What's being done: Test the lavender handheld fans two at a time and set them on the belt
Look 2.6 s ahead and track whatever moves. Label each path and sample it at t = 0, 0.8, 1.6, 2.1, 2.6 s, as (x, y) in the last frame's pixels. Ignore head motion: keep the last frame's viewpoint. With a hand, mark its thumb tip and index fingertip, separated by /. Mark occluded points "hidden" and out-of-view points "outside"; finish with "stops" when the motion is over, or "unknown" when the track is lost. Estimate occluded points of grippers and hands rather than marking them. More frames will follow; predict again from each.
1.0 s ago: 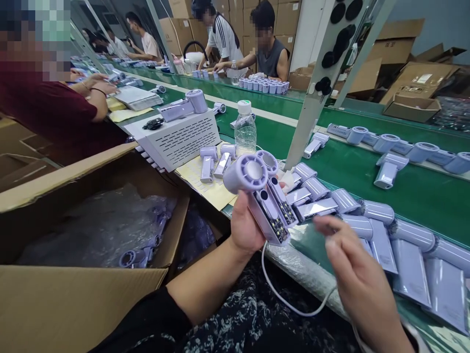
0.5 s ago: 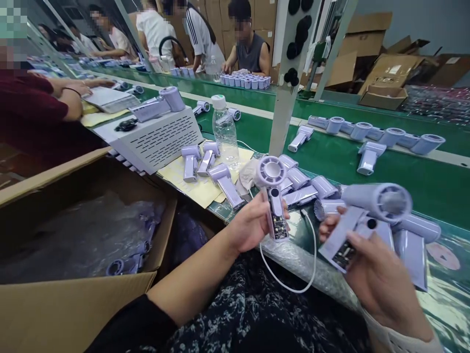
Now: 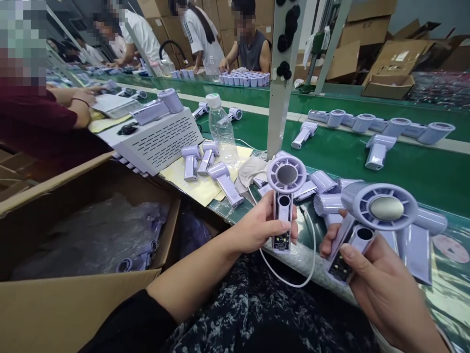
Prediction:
lavender handheld fan: (284, 198) (277, 199) (280, 203) (294, 221) (285, 222)
lavender handheld fan: (365, 230) (341, 228) (348, 230) (341, 240) (337, 233)
left hand: (297, 228)/(291, 211) (286, 215)/(285, 203) (292, 219)/(289, 208) (287, 207)/(286, 209) (299, 230)/(301, 213)
right hand: (340, 238)/(335, 221) (334, 237)/(321, 224) (340, 235)/(326, 227) (361, 227)/(325, 225) (348, 218)/(328, 225)

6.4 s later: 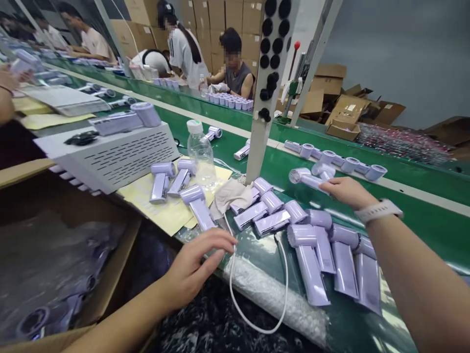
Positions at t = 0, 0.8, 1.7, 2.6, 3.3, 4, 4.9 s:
lavender handheld fan: (305, 178) (202, 237) (195, 243) hidden (248, 250) (238, 248) (245, 249)
lavender handheld fan: (325, 174) (220, 227) (222, 231) (286, 254) (302, 269) (294, 276) (305, 273)
white charging cable: (261, 331) (263, 343) outside (265, 346) stops
left hand: (226, 253)/(239, 252) (169, 233)/(220, 235) (152, 231)/(213, 246) unknown
right hand: (316, 185)/(318, 188) (261, 267)/(257, 272) (242, 285)/(243, 315) (267, 280)/(268, 248) (294, 286)/(284, 271) (293, 280)/(281, 274) (305, 281)/(287, 268)

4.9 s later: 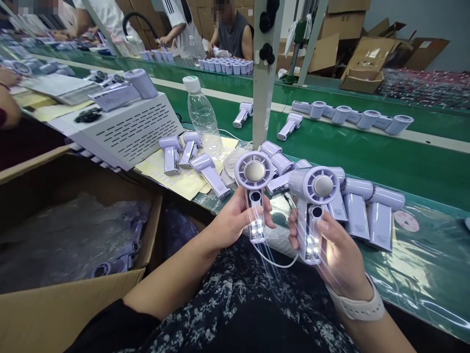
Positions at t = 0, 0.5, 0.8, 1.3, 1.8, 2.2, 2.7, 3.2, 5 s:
lavender handheld fan: (255, 193) (251, 199) (255, 202) (255, 203) (242, 207) (243, 220) (263, 211) (277, 215) (237, 213)
lavender handheld fan: (314, 210) (309, 214) (303, 215) (302, 215) (300, 217) (299, 224) (316, 223) (331, 227) (395, 240)
left hand: (265, 210)/(263, 198) (256, 198)/(253, 194) (256, 199)/(254, 197) (258, 199)/(253, 198) (242, 202)/(252, 205) (236, 218)/(253, 203) (279, 225)/(281, 210) (276, 218)/(280, 198) (244, 199)/(229, 153)
right hand: (313, 216)/(296, 210) (298, 222)/(290, 213) (311, 209)/(283, 211) (311, 214)/(285, 208) (312, 210)/(284, 224) (308, 206)/(278, 217) (328, 209)/(308, 219) (344, 213)/(328, 215) (371, 212)/(359, 189)

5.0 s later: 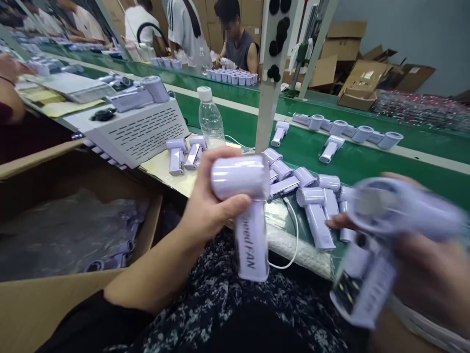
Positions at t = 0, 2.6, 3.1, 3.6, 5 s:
lavender handheld fan: (331, 148) (331, 148) (293, 139) (253, 129) (267, 177)
lavender handheld fan: (280, 132) (280, 132) (280, 132) (239, 129) (241, 184)
white charging cable: (282, 267) (282, 267) (282, 267) (282, 267) (268, 279)
left hand: (254, 195)/(241, 156) (279, 198)/(281, 174) (173, 215)/(176, 217) (173, 210)/(174, 208) (208, 168)/(251, 186)

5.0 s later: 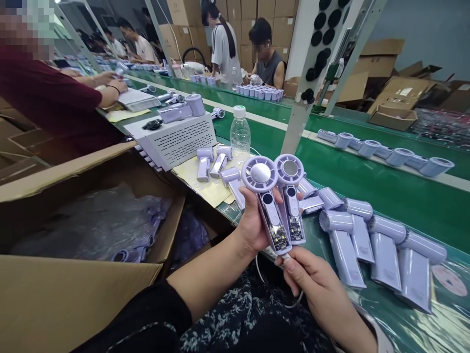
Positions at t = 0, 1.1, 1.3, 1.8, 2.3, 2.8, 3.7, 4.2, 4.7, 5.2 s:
lavender handheld fan: (291, 194) (267, 194) (268, 197) (273, 198) (333, 219) (344, 236) (334, 243) (332, 244) (331, 248) (303, 263)
lavender handheld fan: (266, 199) (235, 198) (234, 201) (244, 209) (264, 196) (296, 214) (287, 223) (290, 219) (288, 214) (279, 231)
white charging cable: (286, 305) (244, 275) (267, 289) (273, 294) (301, 289) stops
left hand: (243, 184)/(279, 203) (216, 186)/(253, 205) (211, 192)/(252, 209) (219, 199)/(262, 206) (268, 208)/(275, 203) (304, 242)/(301, 218) (297, 235)/(295, 223) (298, 239)/(292, 225) (299, 230)/(291, 216) (261, 223)/(287, 241)
right hand: (282, 253)/(281, 274) (272, 254)/(263, 265) (276, 243)/(269, 267) (289, 236)/(279, 250) (312, 234)/(310, 220) (338, 249)/(326, 239) (333, 245)/(316, 247) (332, 248)/(319, 237) (332, 250)/(319, 242) (306, 266)/(305, 273)

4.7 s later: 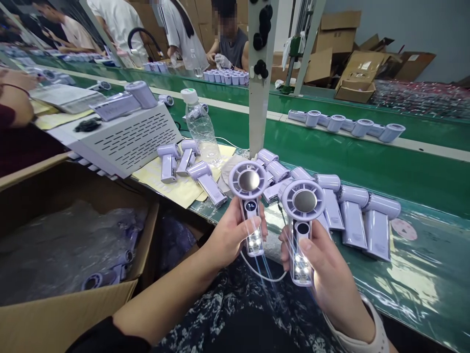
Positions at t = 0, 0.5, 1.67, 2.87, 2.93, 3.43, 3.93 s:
lavender handheld fan: (302, 227) (277, 247) (286, 266) (309, 230) (312, 231) (321, 230) (340, 238)
lavender handheld fan: (250, 203) (243, 224) hidden (272, 221) (274, 222) (269, 218) (288, 222)
left hand: (264, 218)/(259, 204) (220, 219)/(257, 231) unknown
right hand: (300, 230)/(289, 225) (275, 252)/(279, 258) (319, 220)/(291, 203) (309, 236)/(298, 222) (314, 240)/(303, 224) (328, 214)/(309, 234) (354, 221)/(332, 218)

